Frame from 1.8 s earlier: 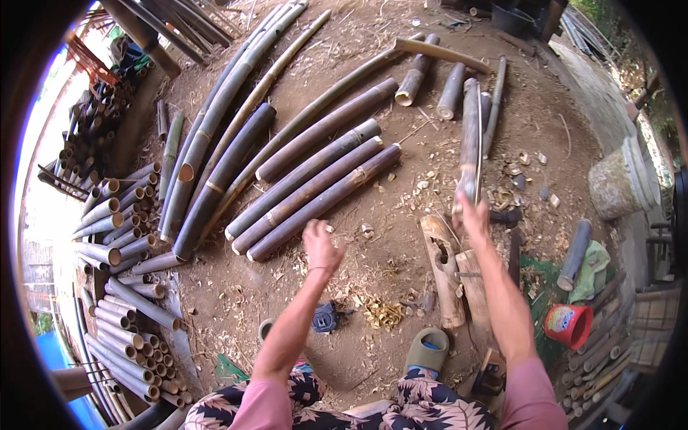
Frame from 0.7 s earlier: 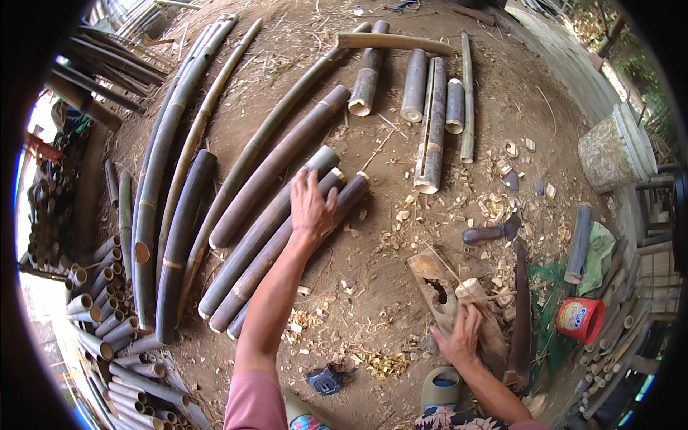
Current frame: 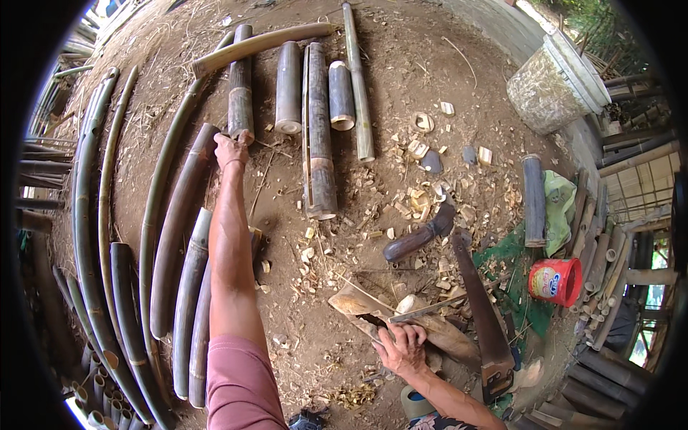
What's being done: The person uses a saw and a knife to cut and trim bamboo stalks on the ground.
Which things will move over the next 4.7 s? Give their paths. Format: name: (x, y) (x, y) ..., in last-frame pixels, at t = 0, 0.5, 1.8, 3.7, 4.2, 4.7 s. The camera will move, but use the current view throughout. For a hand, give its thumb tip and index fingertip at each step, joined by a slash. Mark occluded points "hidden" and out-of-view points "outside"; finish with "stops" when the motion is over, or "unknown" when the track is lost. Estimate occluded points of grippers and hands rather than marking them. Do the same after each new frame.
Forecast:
dark bamboo tube with a pale node band: (241, 86) (273, 223) (327, 375) (334, 390) stops
hand saw: (486, 322) (486, 322) (492, 324) (426, 355) (434, 360) (450, 370)
left hand: (248, 131)/(224, 141) (243, 293)/(290, 274) (313, 394)/(283, 368) (394, 327)/(355, 332) (368, 327)/(354, 336) (364, 325)/(353, 331)
right hand: (378, 345)/(382, 331) (380, 342)/(384, 329) (495, 389)/(510, 369) (456, 391)/(460, 370) (468, 396)/(471, 379) (493, 417)/(497, 400)

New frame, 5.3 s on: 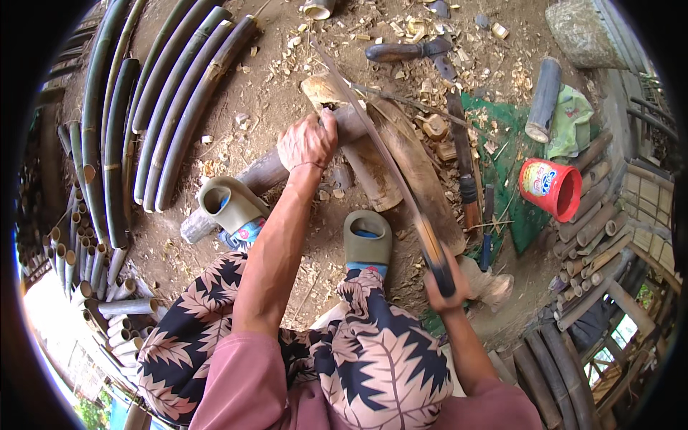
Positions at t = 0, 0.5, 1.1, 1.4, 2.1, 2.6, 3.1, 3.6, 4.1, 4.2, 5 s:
dark bamboo tube with a pale node band: (269, 171) (279, 163) (169, 40) (268, 146) (256, 169) (258, 167) (259, 167) (260, 167) (263, 165) (266, 166) (243, 160)
hand saw: (396, 177) (503, 147) (475, 215) (471, 214) (416, 193) (397, 226) (397, 219) (382, 176) (357, 120) (361, 118) (508, 111)
left hand: (327, 112)/(319, 127) (266, 154)/(284, 158) (210, 63)/(182, 51) (257, 175)/(254, 137) (324, 154)/(311, 117) (342, 119)/(312, 125) (342, 120)/(313, 122) (321, 109)/(312, 124) (323, 107)/(314, 126) (325, 111)/(316, 127) (208, 158)/(228, 159)
right hand: (433, 270)/(443, 244) (507, 274)/(530, 227) (479, 307)/(488, 278) (475, 304)/(485, 276) (435, 298)/(453, 264) (428, 308)/(440, 279) (429, 309)/(437, 284) (418, 267)/(428, 242) (395, 220)/(406, 186) (399, 204)/(412, 166) (417, 204)/(438, 172)

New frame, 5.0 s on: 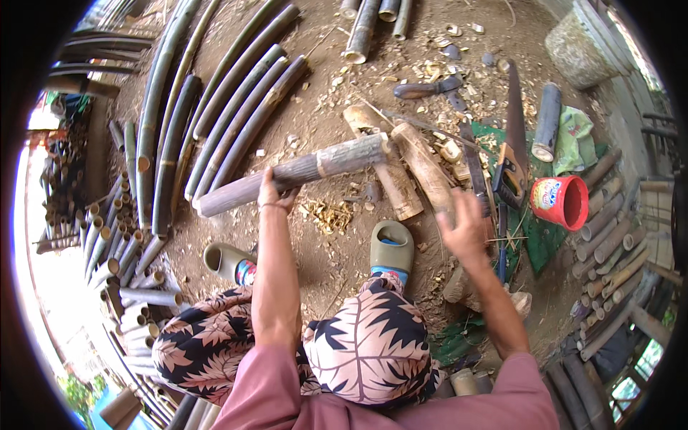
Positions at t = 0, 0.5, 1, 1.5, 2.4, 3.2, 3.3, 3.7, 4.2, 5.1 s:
dark bamboo tube with a pale node band: (295, 172) (318, 184) stops
long knife with a black-wrapped handle: (475, 172) (476, 178) (488, 186) (490, 190) (262, 187) (267, 190) (266, 191) (268, 190) (268, 186) (275, 187)
thick wooden club: (427, 172) (427, 172) (427, 172) (427, 172) (470, 202) (452, 181) (449, 179) (385, 194) (439, 172) (465, 189)
left hand: (265, 165)/(280, 171) (295, 182)/(311, 192) (350, 185)/(341, 153) (383, 188)/(355, 156) (272, 211)/(250, 217) (275, 213)/(255, 220) (275, 214)/(255, 220) (278, 212)/(255, 219) (279, 203)/(257, 214) (290, 192)/(260, 209)
right hand: (440, 216)/(457, 188) (472, 216)/(489, 207) (501, 237)/(513, 229) (501, 239)/(505, 231) (468, 240)/(469, 229) (429, 250)/(438, 222) (426, 249)/(435, 221) (393, 253)/(411, 216) (419, 226)/(430, 206) (423, 229)/(430, 211)

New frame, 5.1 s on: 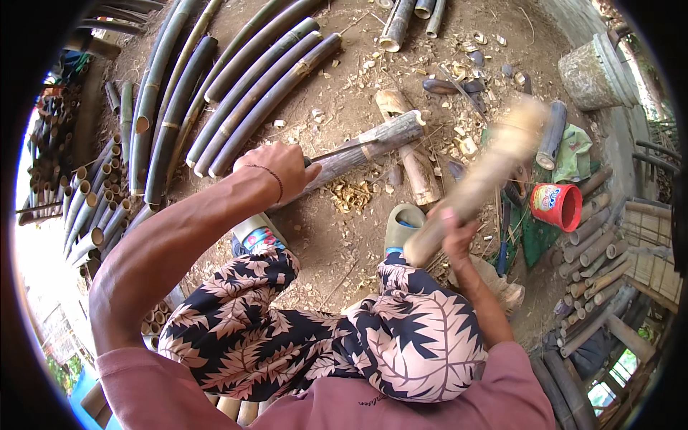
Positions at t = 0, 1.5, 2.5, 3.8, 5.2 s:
dark bamboo tube with a pale node band: (337, 164) (383, 45) (346, 36) (383, 113) (362, 148)
long knife with a black-wrapped handle: (326, 156) (304, 75) (312, 140) (316, 141) hidden
thick wooden club: (478, 181) (555, 120) (343, 51) (473, 60) (381, 140)
left hand: (321, 167)/(282, 182) (277, 127)/(243, 161) (319, 171)/(309, 189) (301, 151)/(266, 157) (290, 140)/(282, 141)
right hand: (441, 214)/(445, 199) (532, 210)/(554, 149) (375, 126)/(398, 40) (457, 116)/(498, 74) (383, 174)/(405, 152)

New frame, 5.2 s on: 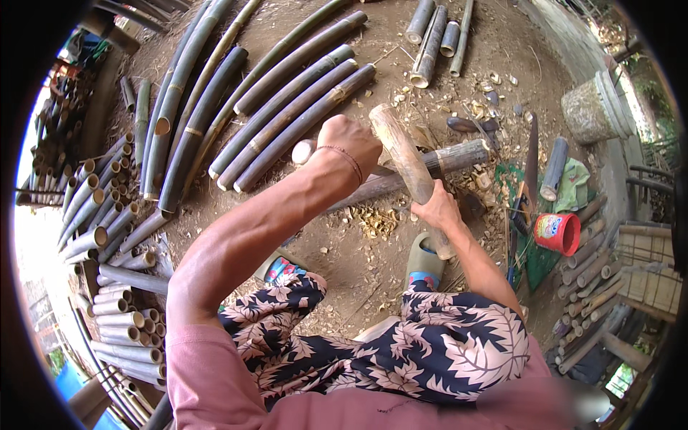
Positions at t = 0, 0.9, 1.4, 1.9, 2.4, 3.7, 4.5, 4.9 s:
long knife with a black-wrapped handle: hidden (343, 175) (327, 190) (327, 191) (384, 174) (370, 194) (367, 195) (374, 202)
thick wooden club: (412, 172) (412, 173) (412, 175) (410, 174) (516, 222) (497, 239) (495, 239) (490, 237)
left hand: (342, 166)/(334, 166) (317, 189)/(305, 173) (298, 209)/(293, 191) (304, 215)/(298, 201) (365, 200)/(349, 184) (364, 206)/(340, 205) (361, 205)/(341, 203) (363, 213)/(345, 214)
right hand: (415, 204)/(434, 184) (414, 207)/(432, 188) (413, 211)/(431, 190) (411, 210)/(429, 188) (499, 253)/(498, 242) (482, 273)/(482, 262) (480, 272)/(480, 262) (476, 270)/(476, 258)

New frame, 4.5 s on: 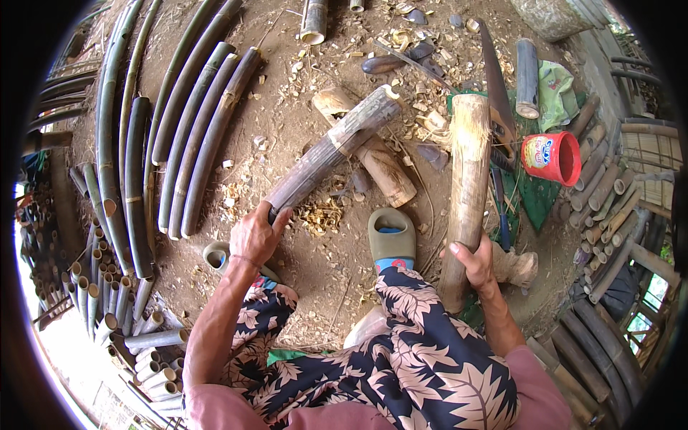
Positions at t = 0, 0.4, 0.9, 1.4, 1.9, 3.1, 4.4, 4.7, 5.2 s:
dark bamboo tube with a pale node band: (319, 161) (319, 161) (319, 161) (319, 161) (319, 161) (224, 46) (236, 42) (197, 61) (216, 103)
long knife with a black-wrapped handle: (292, 195) (308, 195) (296, 190) (315, 171) (317, 161) (225, 162) (336, 187) (347, 199) (311, 170)
thick wooden club: (467, 196) (457, 196) (404, 174) (481, 139) (439, 146) hidden (429, 168) stops
left hand: (287, 211)/(268, 214) (299, 214)/(283, 220) (292, 206)/(265, 221) (305, 189)/(278, 213) (300, 178)/(283, 195) (237, 205)/(241, 222) (326, 188)/(316, 194) (198, 22)/(154, 38) (183, 60)/(177, 66)
right hand: (454, 245)/(456, 227) (446, 246)/(447, 225) (411, 223)/(425, 187) (459, 183)/(469, 156) (414, 180)/(428, 153) unknown

